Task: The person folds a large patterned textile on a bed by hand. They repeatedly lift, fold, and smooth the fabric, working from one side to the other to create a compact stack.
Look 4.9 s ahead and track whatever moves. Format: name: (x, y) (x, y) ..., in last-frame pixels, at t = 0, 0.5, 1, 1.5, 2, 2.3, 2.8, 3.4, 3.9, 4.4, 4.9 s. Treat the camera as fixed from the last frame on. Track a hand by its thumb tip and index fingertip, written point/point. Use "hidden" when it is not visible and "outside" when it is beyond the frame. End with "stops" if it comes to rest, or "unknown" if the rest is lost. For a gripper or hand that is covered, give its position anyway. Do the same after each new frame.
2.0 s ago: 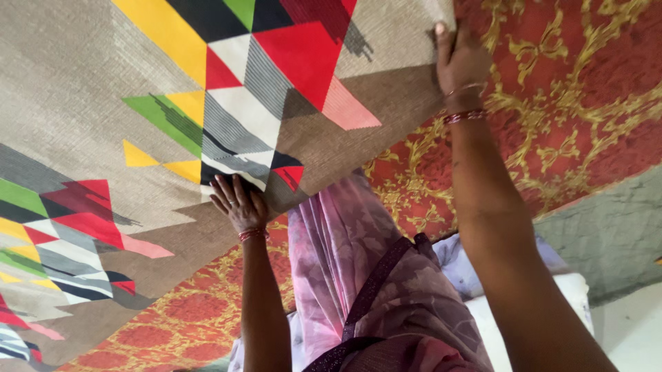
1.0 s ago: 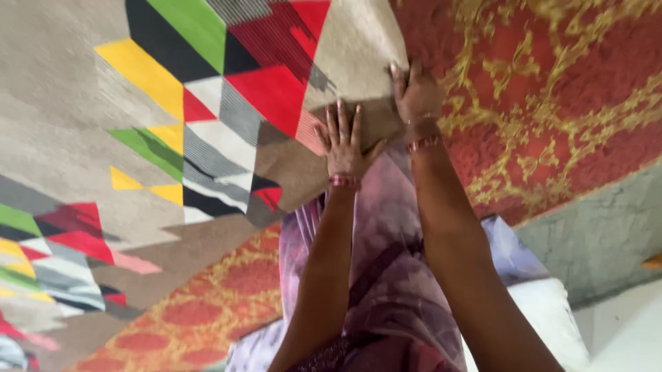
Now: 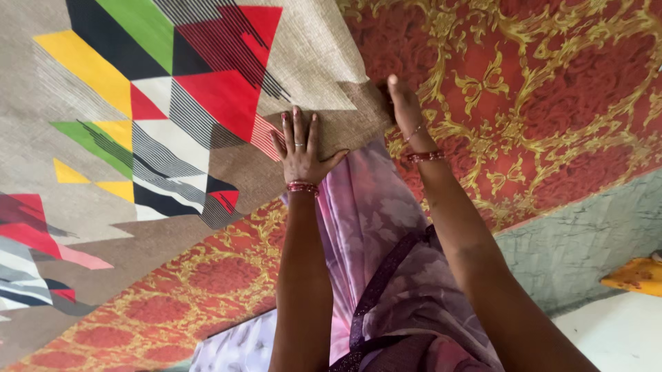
geometric patterned bedsheet: (155, 134) (152, 139) (133, 144) (147, 147) (150, 147) (144, 145) (153, 137) (160, 129) (157, 125) (149, 167) (157, 186)
left hand: (346, 155)/(312, 114) (348, 155)/(312, 114) (349, 155)/(314, 114) (350, 155)/(316, 112) (350, 155)/(317, 112) (349, 154)/(315, 112) (348, 154)/(314, 112) (347, 156)/(311, 116) (346, 153)/(311, 113) (349, 154)/(313, 114) (310, 168)/(277, 139)
right hand: (392, 77)/(387, 98) (393, 64)/(396, 75) (353, 31)/(363, 38) (392, 80)/(392, 81) (392, 71)/(397, 54) (310, 86)/(320, 38) (358, 92)/(365, 74) (408, 100)/(397, 98) (395, 93)/(401, 89) (333, 91)/(351, 59) (361, 82)/(366, 56)

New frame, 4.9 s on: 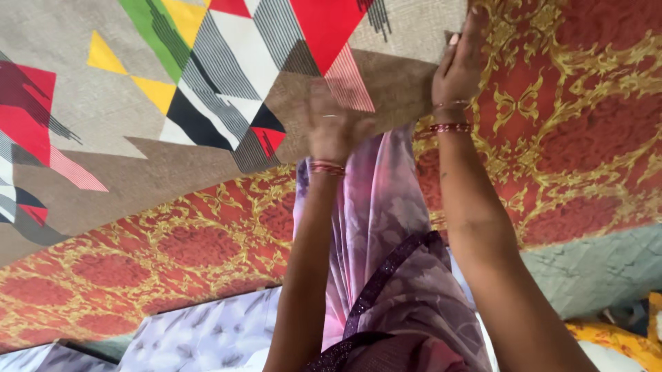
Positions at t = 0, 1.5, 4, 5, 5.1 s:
geometric patterned bedsheet: (197, 98) (181, 92) (214, 100) (194, 106) (195, 105)
left hand: (371, 120)/(347, 79) (296, 106)/(259, 80) (335, 128)/(351, 125) (326, 155)/(332, 148) (329, 162)/(334, 153)
right hand: (455, 38)/(474, 8) (509, 89)/(490, 89) unknown

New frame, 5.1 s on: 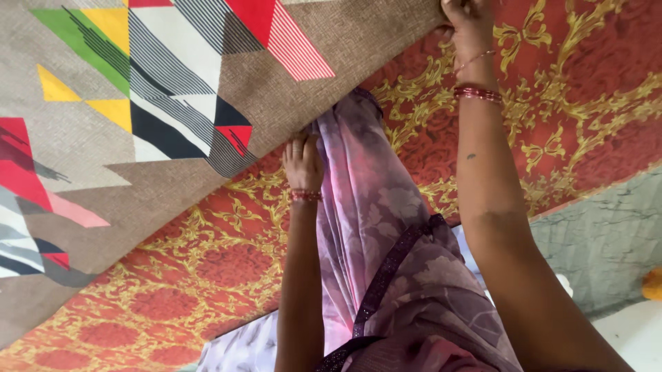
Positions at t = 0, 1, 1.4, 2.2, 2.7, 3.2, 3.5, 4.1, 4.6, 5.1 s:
geometric patterned bedsheet: (150, 114) (143, 117) (149, 119) (160, 161) (141, 185) (136, 185) (133, 187) (133, 185) (135, 191) (127, 194)
left hand: (312, 144)/(314, 133) (319, 108)/(281, 71) (323, 111)/(283, 71) (309, 122)/(280, 89) (197, 201)/(196, 197) (176, 202)/(185, 200) (171, 208)/(179, 204) (183, 209)/(181, 214) (170, 216)/(175, 210) (195, 213)/(195, 217)
right hand: outside (342, 12)/outside outside (279, 82)/(280, 39) (224, 179)/(218, 152) (251, 150)/(266, 152) (256, 142)/(269, 135) (270, 148)/(276, 148) (268, 148)/(265, 145) (236, 127)/(239, 121)

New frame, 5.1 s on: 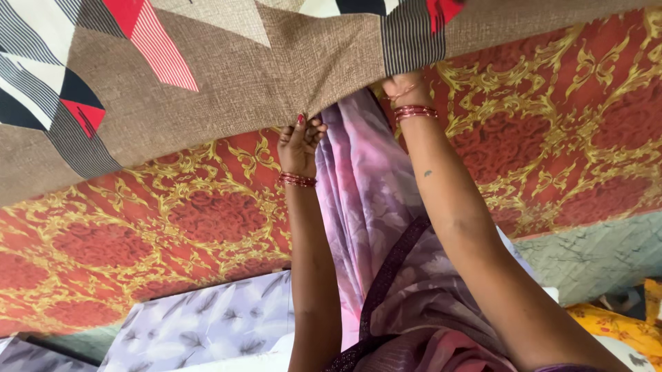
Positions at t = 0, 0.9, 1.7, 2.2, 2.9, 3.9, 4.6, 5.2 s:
geometric patterned bedsheet: (222, 67) (214, 63) (219, 55) (214, 45) (244, 19) outside outside outside
left hand: (300, 121)/(302, 126) (341, 111)/(344, 105) (339, 101)/(353, 70) (356, 102)/(357, 72) (409, 68)/(397, 21) (501, 58)/(493, 1) (517, 43)/outside (528, 39)/outside
right hand: (390, 36)/(385, 33) (393, 46)/(382, 39) (475, 67)/(478, 49) (528, 46)/(524, 53) (593, 46)/(610, 34) unknown

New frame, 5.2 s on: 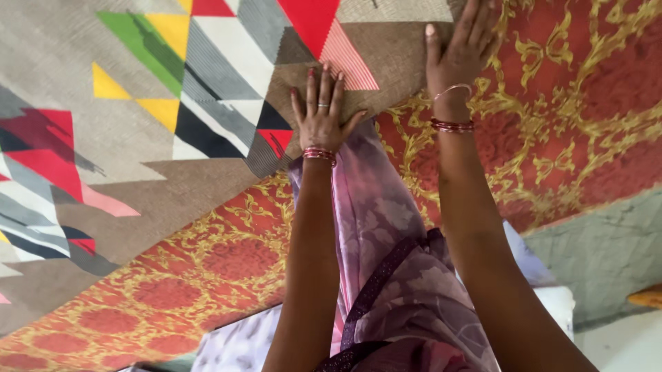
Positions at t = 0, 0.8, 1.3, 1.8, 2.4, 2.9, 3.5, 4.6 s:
geometric patterned bedsheet: (181, 114) (195, 173) (180, 191) (156, 191) (118, 165) (111, 191) (86, 233) (39, 255)
left hand: (365, 114)/(340, 73) (203, 203)/(173, 211) (149, 211)/(123, 218) (129, 216)/(106, 219) (132, 218)/(114, 215) (136, 216)/(111, 215) (72, 260)/(51, 264) (60, 247)/(32, 250)
right hand: (431, 27)/outside (288, 133)/(293, 92) (207, 197)/(195, 162) (214, 193)/(205, 158) (210, 199)/(195, 168) (153, 215)/(139, 197) (147, 218)/(137, 200) (99, 238)/(91, 217)

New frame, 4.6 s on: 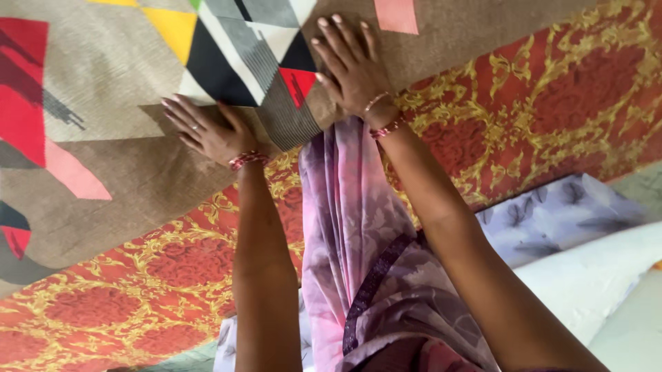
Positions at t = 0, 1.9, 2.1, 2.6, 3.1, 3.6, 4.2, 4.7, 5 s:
geometric patterned bedsheet: (202, 98) (47, 186) (53, 177) (58, 174) (48, 171) (48, 167) (32, 171) (40, 169) (51, 166)
left hand: (217, 100)/(174, 97) (159, 217)/(158, 205) (152, 214)/(151, 208) (145, 216)/(147, 208) (176, 192)/(170, 181) (154, 175)/(144, 166) (115, 199)/(112, 199) (137, 186)/(134, 183) (146, 176)/(143, 171)
right hand: (318, 74)/(318, 35) (301, 135)/(307, 124) (280, 164)/(285, 156) (236, 166)/(235, 158) (222, 149)/(217, 142) (229, 148)/(224, 139) (210, 121)/(207, 114) (221, 109)/(220, 104) (274, 120)/(275, 116)

